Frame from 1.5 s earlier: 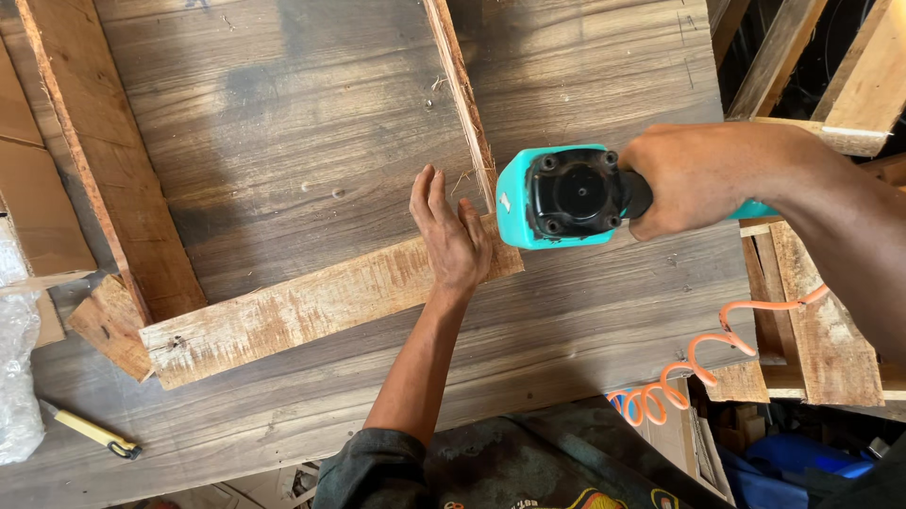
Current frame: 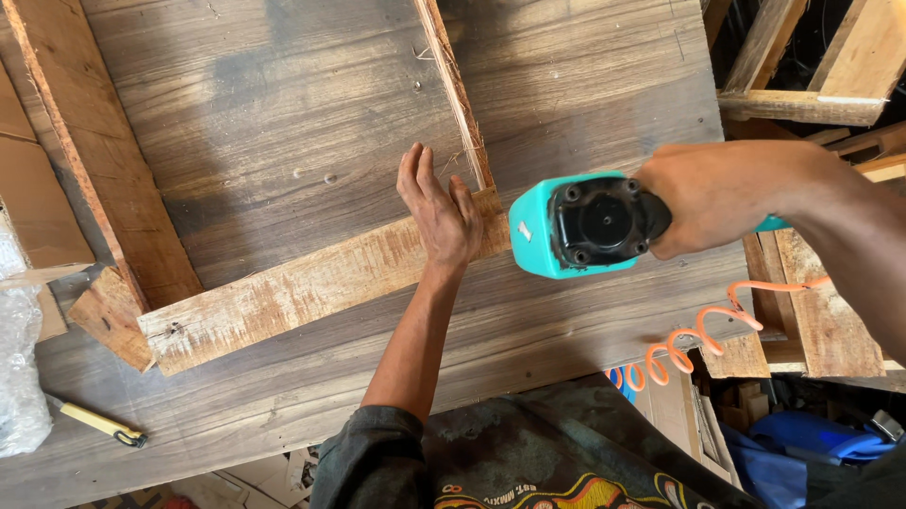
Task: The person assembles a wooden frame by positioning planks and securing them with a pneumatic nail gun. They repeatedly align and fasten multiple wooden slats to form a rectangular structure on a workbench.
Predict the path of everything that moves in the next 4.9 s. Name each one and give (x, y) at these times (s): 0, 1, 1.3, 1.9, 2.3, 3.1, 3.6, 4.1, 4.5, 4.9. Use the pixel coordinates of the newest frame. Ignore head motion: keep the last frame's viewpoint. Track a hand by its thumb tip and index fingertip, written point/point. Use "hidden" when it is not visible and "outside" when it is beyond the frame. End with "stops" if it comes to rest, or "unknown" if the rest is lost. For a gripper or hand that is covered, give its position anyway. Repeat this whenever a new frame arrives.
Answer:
teal pneumatic nail gun: (583, 226) (580, 198) (570, 173) (556, 195) (582, 187) (561, 232) (591, 195) (628, 188) (598, 209) (591, 223)
left hand: (451, 179)/(429, 149) (451, 179)/(431, 149) (451, 179)/(432, 148) (452, 182)/(432, 151) (451, 180)/(432, 149) (450, 180)/(432, 149) (487, 177)/(461, 156) (490, 172)/(477, 166) (499, 183)/(474, 171) (487, 192)/(474, 175)
right hand: (655, 250)/(672, 237) (660, 236)/(678, 223) (649, 215)/(669, 189) (631, 217)/(645, 206) (660, 220)/(690, 207) (630, 246)/(632, 242) (621, 257)/(620, 174) (615, 240)/(613, 179) (564, 247)/(580, 192) (495, 264)/(506, 211)

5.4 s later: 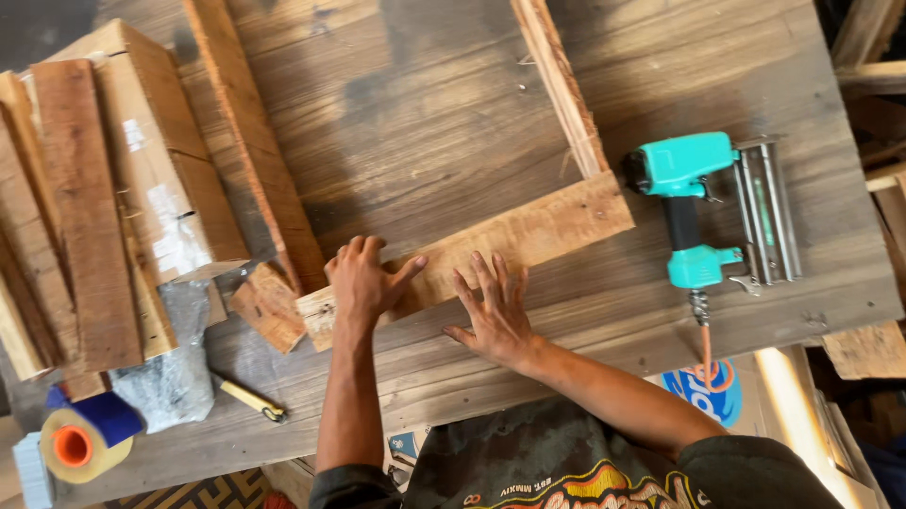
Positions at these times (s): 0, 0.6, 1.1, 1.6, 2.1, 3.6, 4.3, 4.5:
wooden slat frame: (467, 257) (530, 175) (623, 117) (639, 83) (679, 77) (617, 57) stops
reddish-brown plank: (88, 212) (88, 212) (88, 212) (88, 212) (88, 212) (60, 230) (16, 234) (27, 234)
pale splintered plank: (142, 283) (142, 283) (142, 283) (142, 283) (142, 283) (142, 283) (93, 207) (86, 210)
left hand: (424, 263)/(384, 249) (450, 248)/(413, 255) (469, 229)/(451, 196) (492, 231)/(463, 202) (457, 212)/(432, 203) (159, 339)/(76, 340) (110, 346)/(107, 325) (127, 336)/(116, 319)
right hand: (444, 326)/(453, 274) (498, 241)/(511, 173) (487, 294)/(492, 238) (565, 235)/(560, 216) (535, 215)/(547, 187) (220, 336)/(222, 300) (175, 311)/(179, 285) (157, 297)/(167, 261)

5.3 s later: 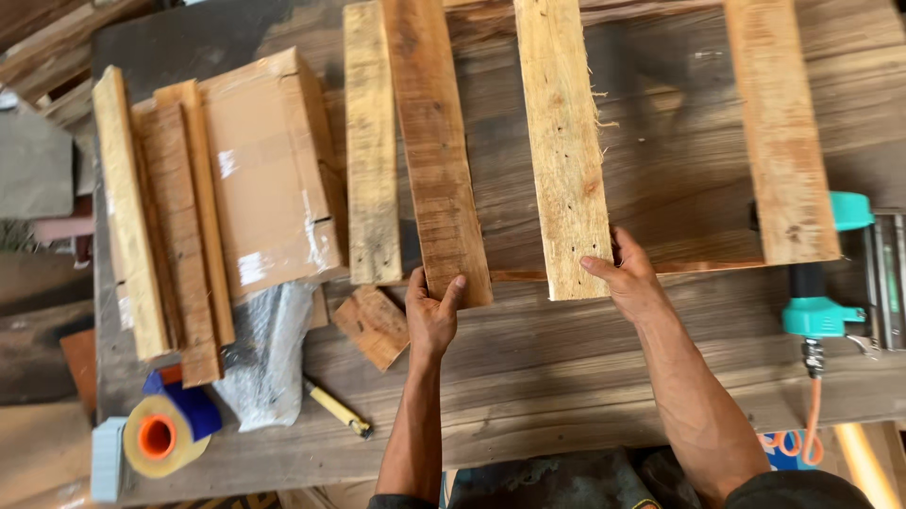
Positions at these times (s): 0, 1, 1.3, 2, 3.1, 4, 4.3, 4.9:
reddish-brown plank: (432, 141) (515, 119) (519, 131) (517, 135) (503, 149) (501, 169) (501, 168) (490, 171)
pale splintered plank: (562, 141) (620, 124) (616, 142) stops
left hand: (466, 274)/(450, 268) (542, 260)/(507, 239) (528, 259)/(497, 240) (515, 293)/(481, 244) (514, 300)/(482, 287) (532, 310)/(494, 276) (527, 314)/(492, 258) (527, 313)/(489, 259)
right hand: (582, 264)/(594, 226) (605, 240)/(634, 199) (511, 280)/(545, 216) (508, 293)/(537, 230) (515, 297)/(524, 254) (542, 307)/(539, 266) stops

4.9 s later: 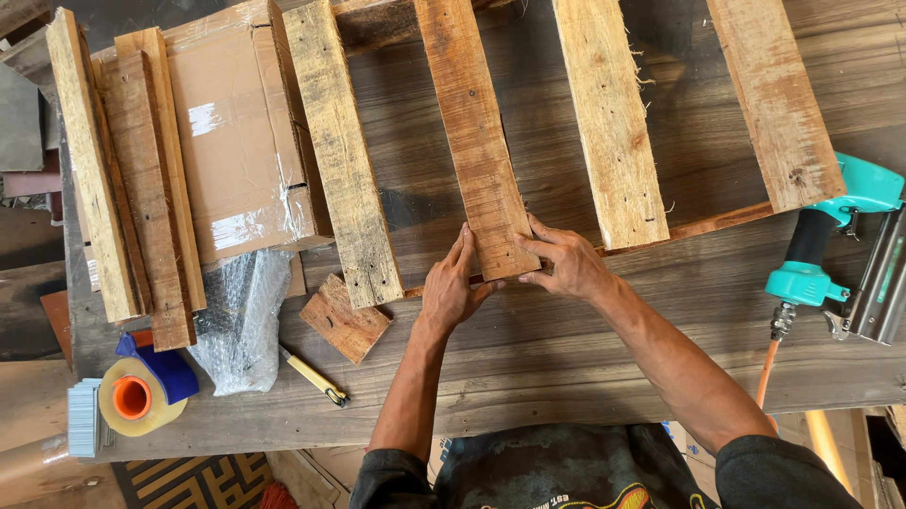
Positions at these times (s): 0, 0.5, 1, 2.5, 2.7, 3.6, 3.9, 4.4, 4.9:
left hand: (503, 286)/(468, 228) (503, 286)/(468, 229) (502, 285)/(468, 230) (640, 258)/(617, 199) (640, 259)/(611, 190) (645, 256)/(619, 187) stops
right hand: (523, 277)/(514, 240) (520, 279)/(515, 239) (519, 278)/(513, 238) (673, 246)/(667, 193) (676, 248)/(669, 193) (672, 248)/(664, 202) stops

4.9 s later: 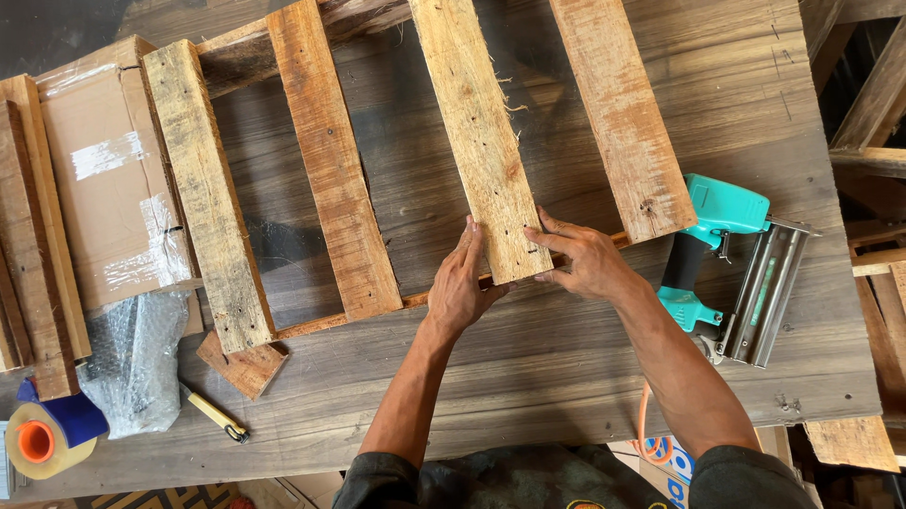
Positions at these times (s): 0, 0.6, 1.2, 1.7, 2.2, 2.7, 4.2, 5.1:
teal pneumatic nail gun: (719, 252) (719, 252) (719, 252) (719, 252) (719, 252) (722, 252) (661, 296) (664, 262)
left hand: (516, 289)/(478, 223) (514, 288)/(478, 222) (521, 286)/(479, 221) (521, 284)/(478, 222) (527, 289)/(475, 224) (663, 307)/(651, 292) (518, 254)/(508, 211) (519, 256)/(510, 214)
right hand: (538, 279)/(525, 234) (535, 278)/(522, 233) (534, 276)/(523, 228) (534, 275)/(523, 228) (562, 283)/(583, 246) (654, 276)/(703, 259) (683, 355)/(680, 333) (671, 330)/(698, 338)

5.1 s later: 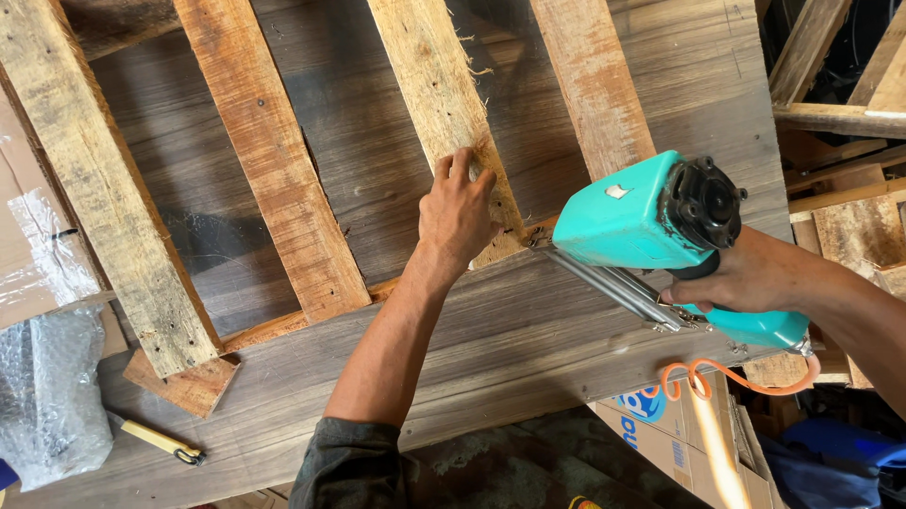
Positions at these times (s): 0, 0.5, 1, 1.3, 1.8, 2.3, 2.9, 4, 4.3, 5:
teal pneumatic nail gun: (651, 229) (664, 228) (590, 259) (592, 259) (626, 245) (611, 252) (638, 248) (621, 267) (597, 283) (489, 300)
left hand: (500, 231)/(488, 186) (499, 232)/(487, 189) (480, 219)/(487, 189) (483, 222)/(488, 189) (496, 231)/(489, 185) (497, 236)/(487, 190) (486, 224)/(486, 185) (500, 242)/(489, 184) (488, 237)/(479, 188) (351, 238)/(321, 216)
right hand: (663, 297)/(690, 303) (673, 302)/(701, 318) (615, 317)/(622, 304) (618, 320)/(633, 317) (654, 317)/(655, 317) (629, 321)/(650, 318) (667, 321)/(672, 318) (638, 322)/(634, 313) (620, 337)/(611, 323) (529, 344)/(528, 336)

